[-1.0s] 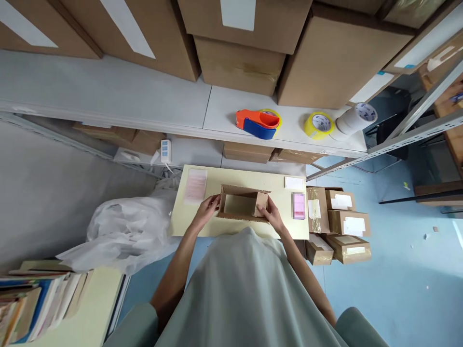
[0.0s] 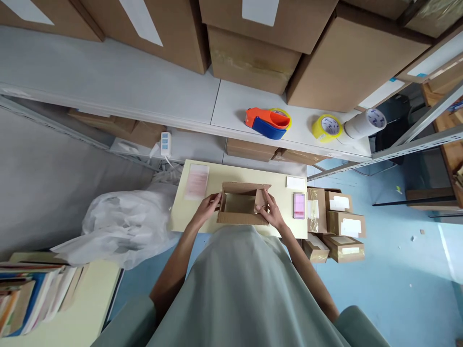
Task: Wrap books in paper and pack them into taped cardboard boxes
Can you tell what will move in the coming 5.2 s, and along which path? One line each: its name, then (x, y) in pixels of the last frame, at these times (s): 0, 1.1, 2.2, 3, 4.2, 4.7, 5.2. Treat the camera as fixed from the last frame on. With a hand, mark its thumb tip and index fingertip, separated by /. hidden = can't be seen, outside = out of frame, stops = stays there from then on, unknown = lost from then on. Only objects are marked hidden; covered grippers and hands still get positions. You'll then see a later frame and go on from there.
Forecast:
small cardboard box with white labels: (243, 203) (248, 204) (249, 201) (248, 202) (247, 198) (247, 194) (247, 200)
left hand: (222, 193)/(224, 197) (230, 199)/(225, 189) (234, 203)/(224, 188) (227, 194)/(226, 193) (228, 193)/(228, 189) (230, 189)/(230, 185) (234, 197)/(228, 192)
right hand: (257, 207)/(263, 189) (275, 200)/(272, 191) (268, 200)/(270, 191) (267, 200)/(269, 192) (267, 196)/(269, 188) (265, 193)/(268, 185) (260, 198)/(266, 191)

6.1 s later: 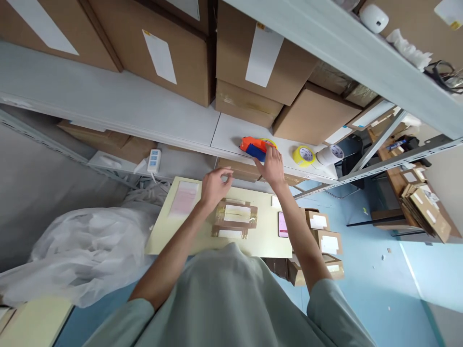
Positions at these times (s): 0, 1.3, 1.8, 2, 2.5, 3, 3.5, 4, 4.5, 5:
orange and blue tape dispenser: (258, 148) (239, 208) (233, 221) (232, 226) (230, 232) (242, 212) (239, 210) (241, 209) (245, 212) (257, 217)
left hand: (228, 176)/(233, 174) (199, 210)/(207, 200) (200, 221)/(209, 207) (199, 226)/(205, 224) (205, 226)/(208, 229) (208, 213)/(208, 218) (218, 212)/(217, 216) (213, 210)/(213, 211) (223, 207)/(222, 207) (224, 209)/(224, 210)
right hand: (253, 156)/(263, 143) (231, 221)/(239, 206) (229, 237)/(233, 217) (227, 242)/(231, 220) (217, 239)/(235, 233) (229, 215)/(251, 216) (226, 212)/(245, 210) (229, 211)/(248, 211) (235, 214)/(252, 214) (250, 218)/(264, 220)

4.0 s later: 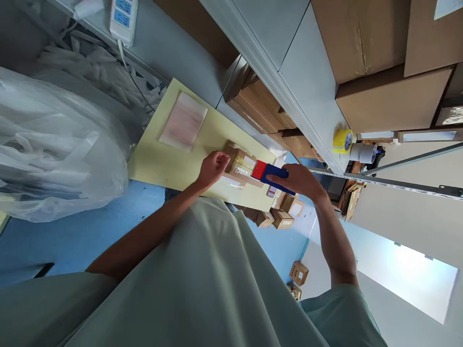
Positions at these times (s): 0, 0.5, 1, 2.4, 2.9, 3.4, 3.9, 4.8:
orange and blue tape dispenser: (271, 175) (271, 178) (271, 182) (288, 191) (272, 185) (271, 187) (319, 155) (322, 110)
left hand: (229, 158)/(227, 158) (239, 158)/(237, 158) (238, 159)/(235, 160) (238, 166)/(235, 166) (239, 166)/(235, 167) (243, 168)/(237, 172) (328, 155)/(322, 148) (242, 163)/(239, 160)
right hand: (265, 176)/(282, 183) (266, 179)/(280, 185) (268, 183)/(276, 187) (288, 192)/(291, 194) (270, 185)/(271, 186) (271, 187)/(273, 189) (319, 160)/(319, 159) (287, 171)/(292, 164)

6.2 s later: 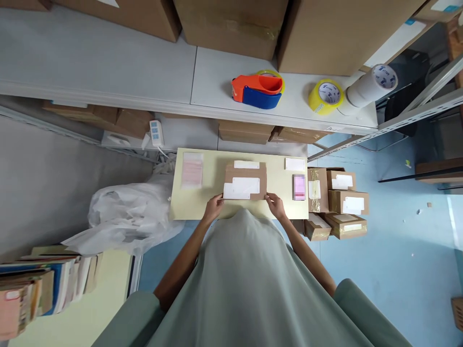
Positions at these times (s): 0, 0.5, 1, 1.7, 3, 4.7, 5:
pink book wrapped in white paper: (192, 170) (192, 170) (192, 170) (192, 170) (192, 170) (189, 165) (198, 162)
left hand: (223, 200)/(227, 194) (224, 175)/(221, 169) (227, 183)/(220, 181) (218, 186)/(206, 180) (224, 188)/(225, 186) (193, 172)/(184, 166) (194, 172)/(190, 170)
right hand: (265, 193)/(263, 195) (264, 179)/(265, 178) (269, 186)/(266, 189) (276, 186)/(277, 186) (266, 188)/(265, 189) (275, 193)/(277, 193) (273, 189)/(274, 189)

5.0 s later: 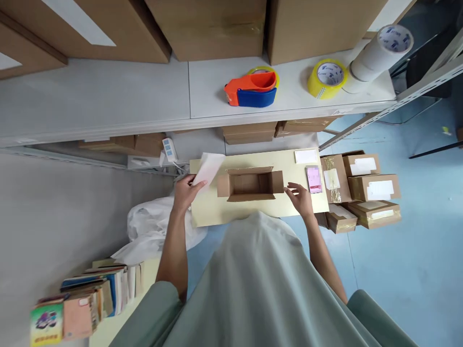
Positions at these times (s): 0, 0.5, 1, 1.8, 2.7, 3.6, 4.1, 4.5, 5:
pink book wrapped in white paper: (208, 171) (261, 178) (260, 186) (249, 181) (249, 181) hidden hidden hidden hidden
left hand: (206, 181)/(202, 179) (247, 182)/(252, 179) (247, 190)/(253, 187) (214, 187)/(213, 181) (238, 188)/(231, 173) (235, 188)/(236, 182) (238, 188)/(240, 185) (238, 187)/(238, 186) (233, 162)/(237, 158)
right hand: (284, 186)/(286, 185) (282, 186)/(279, 184) (282, 186)/(279, 185) (269, 191)/(271, 185) (267, 185)/(267, 182) (275, 186)/(270, 179) (277, 183)/(275, 181) (277, 182)/(276, 181) (269, 135)/(272, 125)

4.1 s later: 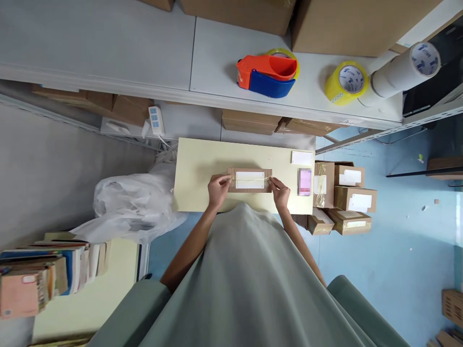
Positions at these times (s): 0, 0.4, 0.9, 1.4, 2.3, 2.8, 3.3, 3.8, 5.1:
orange and blue tape dispenser: (268, 74) (268, 74) (268, 74) (266, 75) (223, 181) (221, 191) (229, 199) (232, 188) (237, 191)
left hand: (230, 179)/(232, 176) (230, 178)/(230, 177) (231, 153)/(236, 149) (209, 130)/(221, 132) (172, 191)/(177, 180) (175, 196)/(181, 195) (199, 190)/(212, 194) (218, 174)/(223, 180) (231, 190)/(234, 180)
right hand: (271, 181)/(268, 179) (271, 181)/(270, 179) (276, 131)/(281, 121) (257, 93)/(272, 73) (219, 199)/(230, 177) (218, 207)/(229, 187) (225, 209)/(243, 202) (225, 192)/(246, 194) (232, 196)/(250, 196)

